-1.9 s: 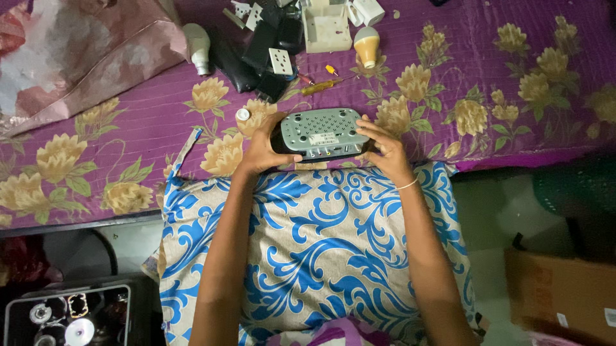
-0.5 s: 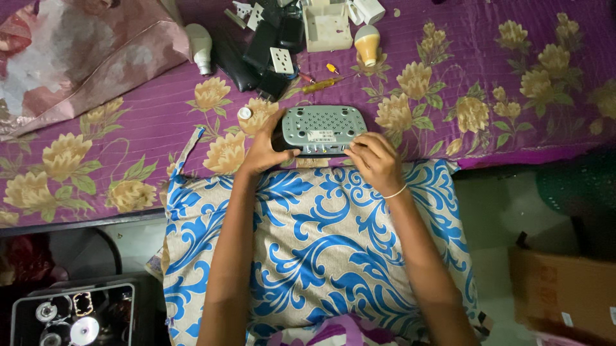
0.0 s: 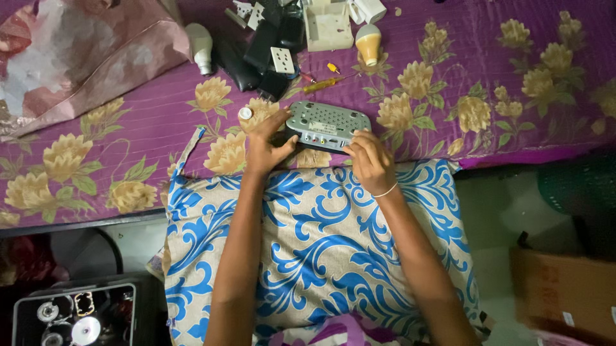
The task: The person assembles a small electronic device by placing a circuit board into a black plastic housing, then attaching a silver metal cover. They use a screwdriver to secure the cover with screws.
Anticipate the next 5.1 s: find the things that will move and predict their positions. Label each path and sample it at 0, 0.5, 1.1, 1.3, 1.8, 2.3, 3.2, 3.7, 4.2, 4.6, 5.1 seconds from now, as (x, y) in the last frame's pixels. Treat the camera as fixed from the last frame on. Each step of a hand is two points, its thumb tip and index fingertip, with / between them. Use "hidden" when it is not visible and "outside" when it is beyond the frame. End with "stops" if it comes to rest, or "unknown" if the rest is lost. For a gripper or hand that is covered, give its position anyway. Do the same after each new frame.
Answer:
silver perforated cover with circuit board and ports: (328, 126) (334, 124) (331, 122) (329, 122) (329, 121) (331, 117) (335, 115) (335, 115) stops
black plastic housing: (318, 137) (328, 135) (330, 134) (328, 135) (326, 138) (327, 136) (332, 131) (335, 129) (336, 128) stops
left hand: (297, 138)/(289, 112) (311, 144)/(296, 109) (314, 144)/(290, 107) (312, 140)/(287, 108) (317, 148)/(287, 109) (314, 145)/(291, 106) (320, 149)/(297, 105) (312, 134)/(301, 106) (308, 131)/(300, 103) (296, 130)/(296, 105) (300, 128)/(297, 106)
right hand: (344, 147)/(351, 146) (356, 139)/(361, 138) (348, 150)/(361, 122) (347, 146)/(360, 121) (349, 144)/(360, 119) (355, 134)/(363, 114) (366, 116)/(365, 108) (367, 115)/(366, 106) (369, 115)/(368, 107) (366, 140)/(380, 101) (367, 133)/(374, 108)

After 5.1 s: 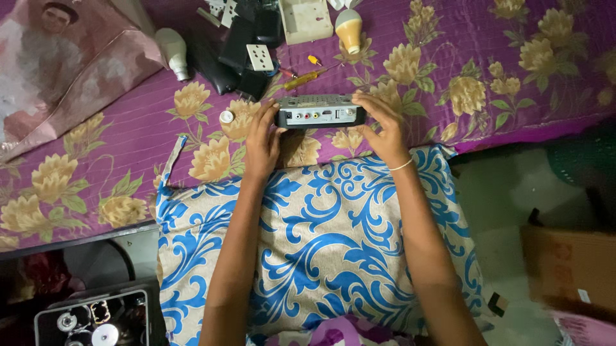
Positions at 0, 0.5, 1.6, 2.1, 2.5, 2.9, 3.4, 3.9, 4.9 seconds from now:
silver perforated cover with circuit board and ports: (321, 111) (321, 112) (316, 114) (320, 106) (312, 107) (316, 106) (317, 107) (318, 108) (332, 79)
left hand: (282, 128)/(276, 105) (282, 129)/(279, 106) (300, 133)/(273, 99) (300, 141)/(272, 99) (306, 137)/(273, 95) (302, 130)/(276, 96) (303, 130)/(275, 96) (304, 133)/(276, 96) (298, 147)/(272, 106)
right hand: (351, 127)/(355, 100) (360, 120)/(356, 102) (350, 129)/(340, 112) (350, 113)/(350, 99) (345, 120)/(339, 103) (343, 116)/(339, 101) (348, 118)/(340, 100) (347, 121)/(342, 104) (372, 96)/(371, 84)

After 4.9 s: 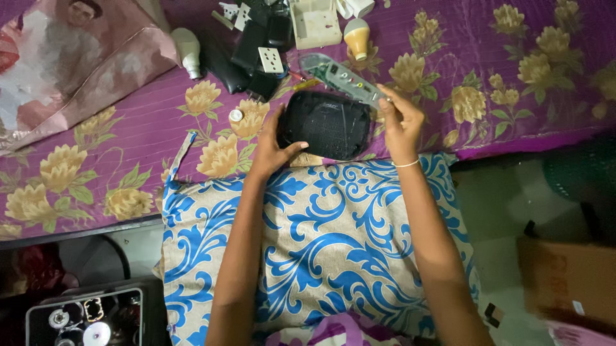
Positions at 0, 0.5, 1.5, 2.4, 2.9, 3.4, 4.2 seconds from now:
silver perforated cover with circuit board and ports: (343, 81) (331, 98) (327, 112) (328, 117) stops
black plastic housing: (323, 126) (326, 139) stops
left hand: (305, 146)/(281, 106) (294, 100)/(292, 94) (290, 110)/(282, 118) (293, 119)/(285, 122) (294, 119)/(287, 121) (292, 118)/(283, 111) (296, 122)/(282, 122)
right hand: (381, 98)/(380, 86) (346, 127)/(345, 115) (362, 121)/(364, 101) (361, 125)/(365, 105) (360, 125)/(367, 107) (359, 128)/(362, 113) (360, 124)/(364, 113)

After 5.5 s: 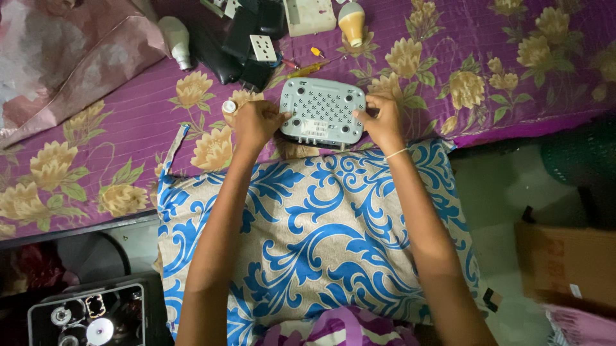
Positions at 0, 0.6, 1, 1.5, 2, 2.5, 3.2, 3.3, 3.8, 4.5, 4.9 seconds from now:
left hand: (289, 117)/(276, 114) (289, 118)/(278, 113) (287, 146)/(282, 107) stops
right hand: (354, 112)/(360, 97) (351, 120)/(357, 99) (354, 156)/(366, 94) (347, 153)/(366, 95) stops

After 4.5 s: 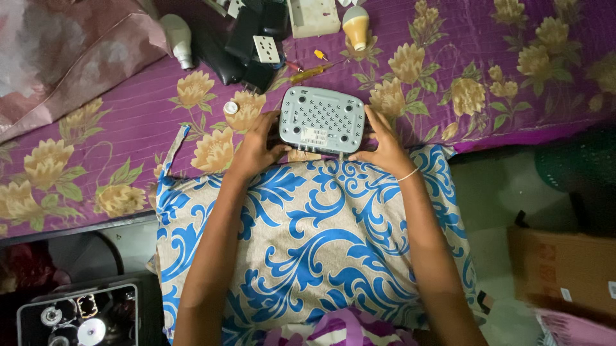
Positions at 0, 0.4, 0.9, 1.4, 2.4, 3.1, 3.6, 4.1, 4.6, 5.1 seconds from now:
left hand: (289, 151)/(280, 112) (290, 153)/(282, 111) (290, 151)/(282, 108) (291, 156)/(295, 111) (304, 164)/(351, 106) (314, 161)/(349, 103) (301, 156)/(312, 123) (288, 151)/(296, 129) (289, 151)/(290, 127) (285, 151)/(288, 136)
right hand: (351, 159)/(366, 104) (351, 161)/(367, 106) (353, 154)/(363, 110) (353, 166)/(355, 99) (345, 165)/(363, 100) (351, 154)/(347, 120) (356, 152)/(348, 118) (363, 145)/(357, 123) (349, 151)/(355, 122) (340, 160)/(341, 120)

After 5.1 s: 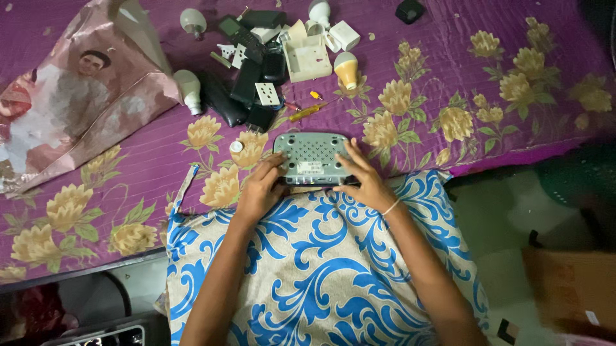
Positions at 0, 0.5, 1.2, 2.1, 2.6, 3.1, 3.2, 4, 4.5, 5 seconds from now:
left hand: (283, 186)/(285, 171) (288, 190)/(271, 151) (282, 182)/(272, 147) (274, 164)/(271, 157) (265, 164)/(260, 154) (252, 161)/(244, 154) (251, 161)/(242, 154) (244, 162)/(237, 153) (243, 162)/(238, 153) (248, 161)/(250, 153)
right hand: (336, 191)/(334, 154) (371, 126)/(364, 111) (363, 136)/(353, 112) (337, 138)/(337, 132) (281, 155)/(276, 152) (278, 157)/(266, 147) (277, 158)/(266, 148) (276, 149)/(265, 141) (270, 148)/(260, 142) (276, 148)/(270, 143)

